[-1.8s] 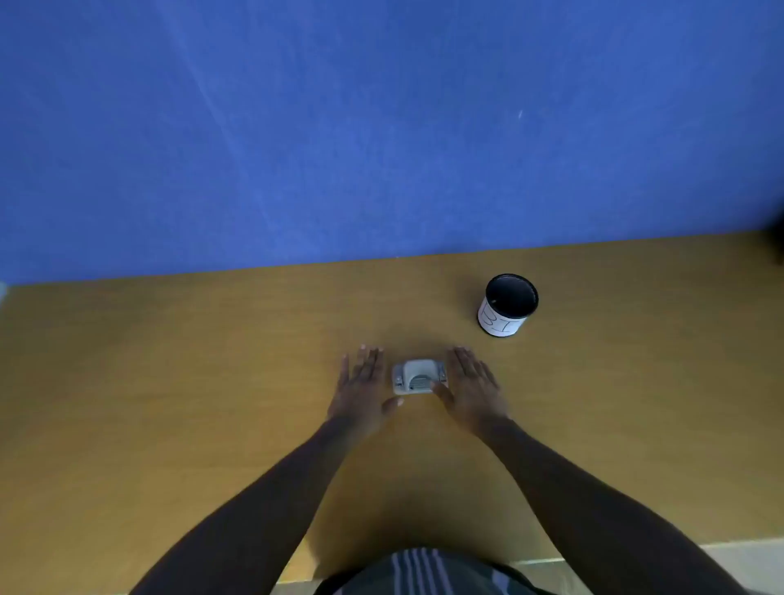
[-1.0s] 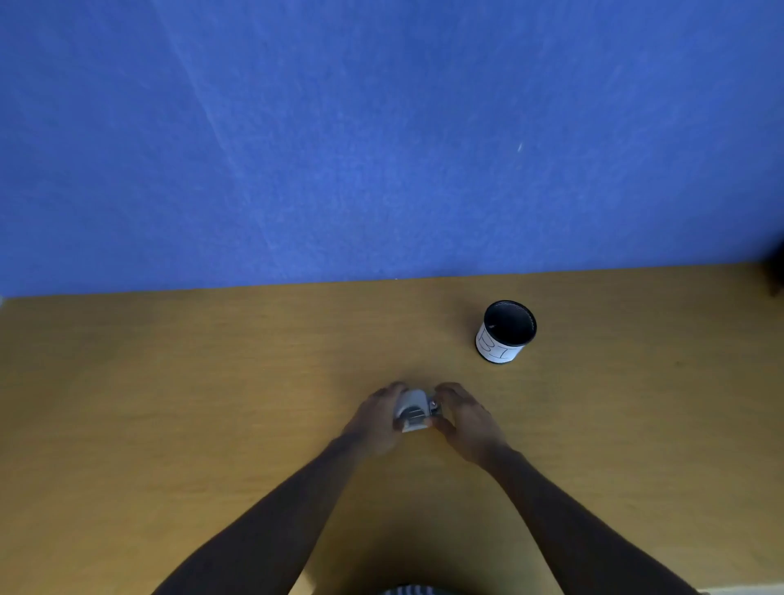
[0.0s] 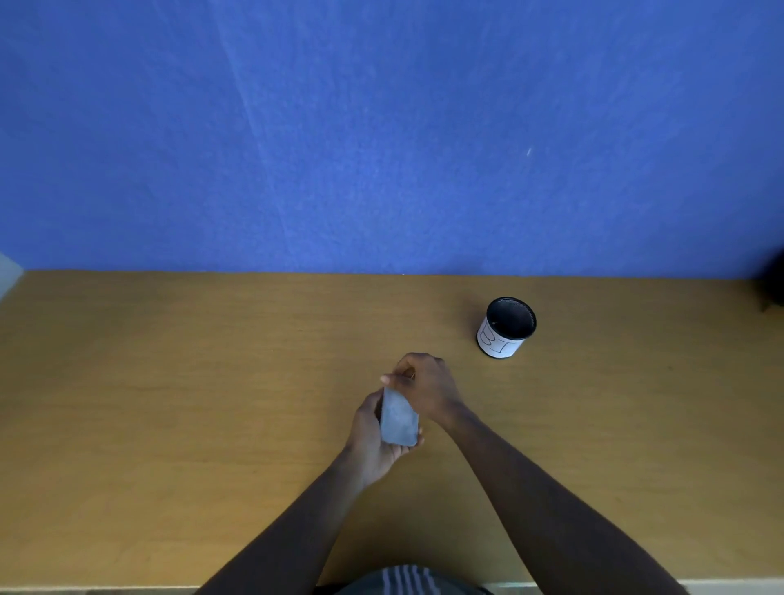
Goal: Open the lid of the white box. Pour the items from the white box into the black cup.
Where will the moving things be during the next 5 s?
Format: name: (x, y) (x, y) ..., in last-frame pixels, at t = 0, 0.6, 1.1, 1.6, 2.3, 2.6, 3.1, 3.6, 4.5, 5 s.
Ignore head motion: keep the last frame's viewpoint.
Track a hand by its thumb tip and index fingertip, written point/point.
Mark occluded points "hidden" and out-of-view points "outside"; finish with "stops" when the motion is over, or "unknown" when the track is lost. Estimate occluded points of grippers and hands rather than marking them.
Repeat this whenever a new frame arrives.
white box (hole punch): (398, 418) (397, 407) (401, 394) (400, 388) (387, 375) (378, 366) (373, 363) (377, 361) (362, 364) (341, 345)
translucent plastic lid: (399, 418) (398, 411) (401, 398) (400, 392) (393, 410) (427, 400) (455, 391) stops
black cup with white label: (506, 328) (506, 328) (506, 328) (506, 328) (506, 328) (506, 328) (506, 328) (506, 328) (457, 342) (388, 371)
small white paper bits: hidden hidden hidden hidden (388, 373) (380, 365) (374, 362) (378, 359) (362, 363) (341, 343)
left hand: (389, 389)/(418, 403) (387, 380)/(413, 384) (389, 369)/(418, 367) (390, 365)/(417, 366) (376, 361)/(400, 371) (366, 354)/(389, 359) (362, 353)/(387, 353) (366, 349)/(390, 350) (349, 357)/(370, 351) (321, 336)/(344, 329)
right hand: (381, 375)/(394, 376) (374, 366)/(390, 368) (383, 349)/(396, 353) (384, 342)/(394, 344) (393, 404)/(405, 392) (438, 448)/(451, 435) (446, 427)/(457, 420) (477, 390)/(500, 373) (466, 362)/(468, 354) (400, 389)/(395, 379)

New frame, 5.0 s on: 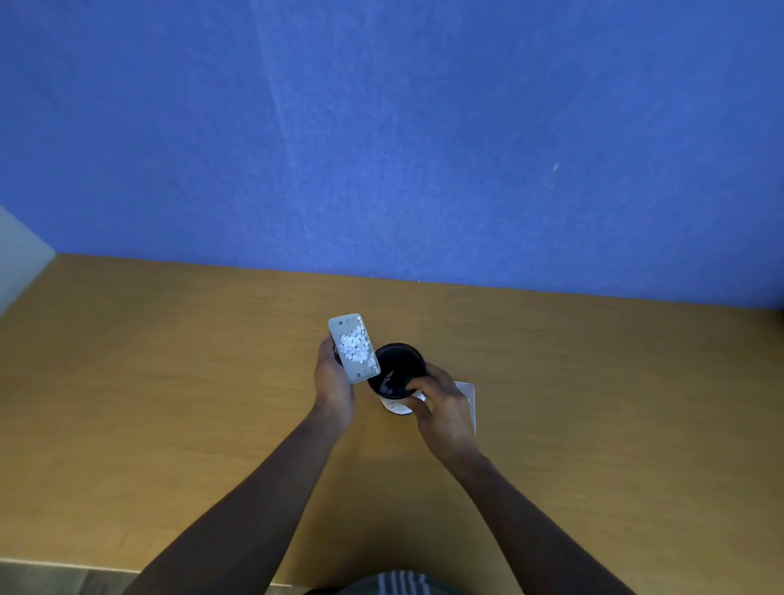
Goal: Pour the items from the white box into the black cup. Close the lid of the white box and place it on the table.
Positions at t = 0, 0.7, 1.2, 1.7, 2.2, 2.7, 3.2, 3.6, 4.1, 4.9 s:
white box (hole punch): (354, 348) (378, 342) (393, 335) (401, 334) (422, 351) (396, 340) (391, 351) (392, 357) (391, 360) (388, 378)
black cup with white label: (398, 378) (395, 374) (399, 373) (405, 372) (411, 378) (423, 374) (502, 361) (513, 357) stops
small white paper bits: (354, 346) (383, 369) (398, 373) (404, 374) (412, 375) (419, 376) (495, 362) (507, 358) stops
left hand: (335, 337)/(358, 332) (365, 320)/(384, 318) (386, 330)/(394, 317) (390, 331)/(397, 314) (412, 348)/(420, 330) (377, 313)/(399, 313) (378, 336)/(401, 333) (380, 340)/(405, 339) (379, 343)/(403, 343) (373, 360)/(396, 362)
right hand: (409, 396)/(405, 386) (403, 392)/(399, 380) (404, 391)/(401, 378) (409, 393)/(406, 378) (410, 394)/(406, 381) (433, 398)/(432, 385) (505, 382)/(511, 373) (513, 376)/(521, 368) (512, 384)/(554, 366) (458, 428)/(471, 406)

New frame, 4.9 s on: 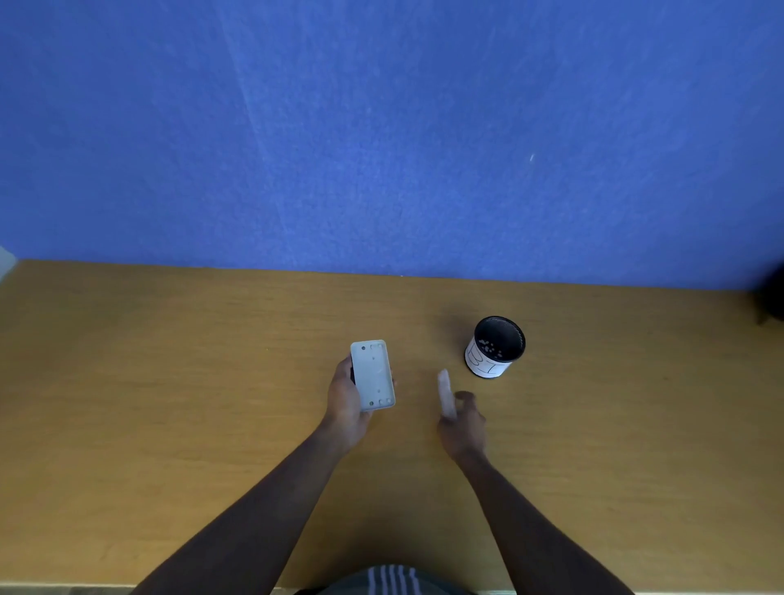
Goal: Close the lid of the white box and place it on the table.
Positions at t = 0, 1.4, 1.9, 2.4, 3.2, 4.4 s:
white box (hole punch): (372, 375) (377, 381) (384, 380) (396, 382) (396, 398) (399, 391)
translucent plastic lid: (446, 395) (376, 385) (387, 382) hidden hidden hidden
left hand: (357, 358)/(381, 359) (367, 356)/(397, 371) (372, 357)/(387, 368) (370, 359)/(382, 363) (386, 366)/(392, 361) (370, 381)/(377, 386)
right hand: (445, 421)/(457, 398) (370, 413)/(382, 367) (392, 394)/(391, 363) (416, 389)/(400, 371) (412, 373)/(396, 369) (427, 372)/(411, 376)

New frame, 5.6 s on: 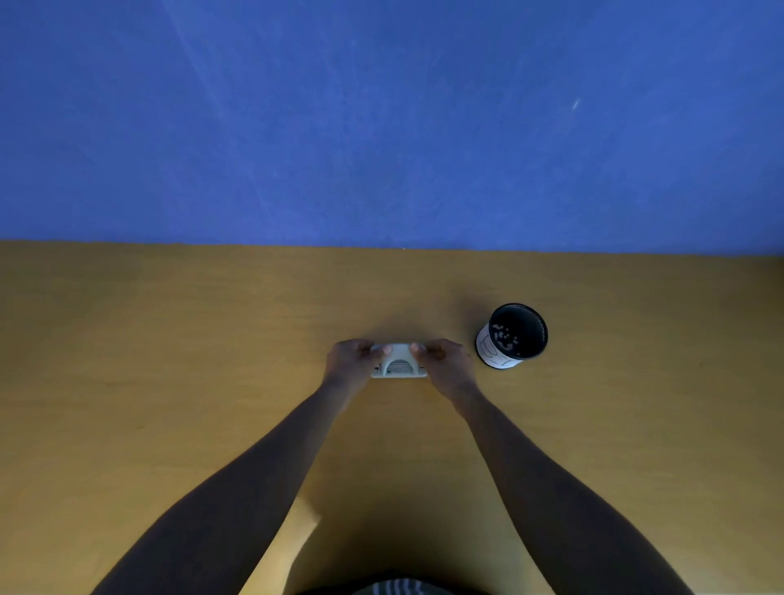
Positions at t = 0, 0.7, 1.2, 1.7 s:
left hand: (389, 347)/(384, 356) (379, 338)/(376, 355) (378, 341)/(374, 356) (368, 373)/(357, 351)
right hand: (411, 343)/(420, 353) (423, 344)/(421, 354) (419, 339)/(419, 351) (426, 378)/(446, 356)

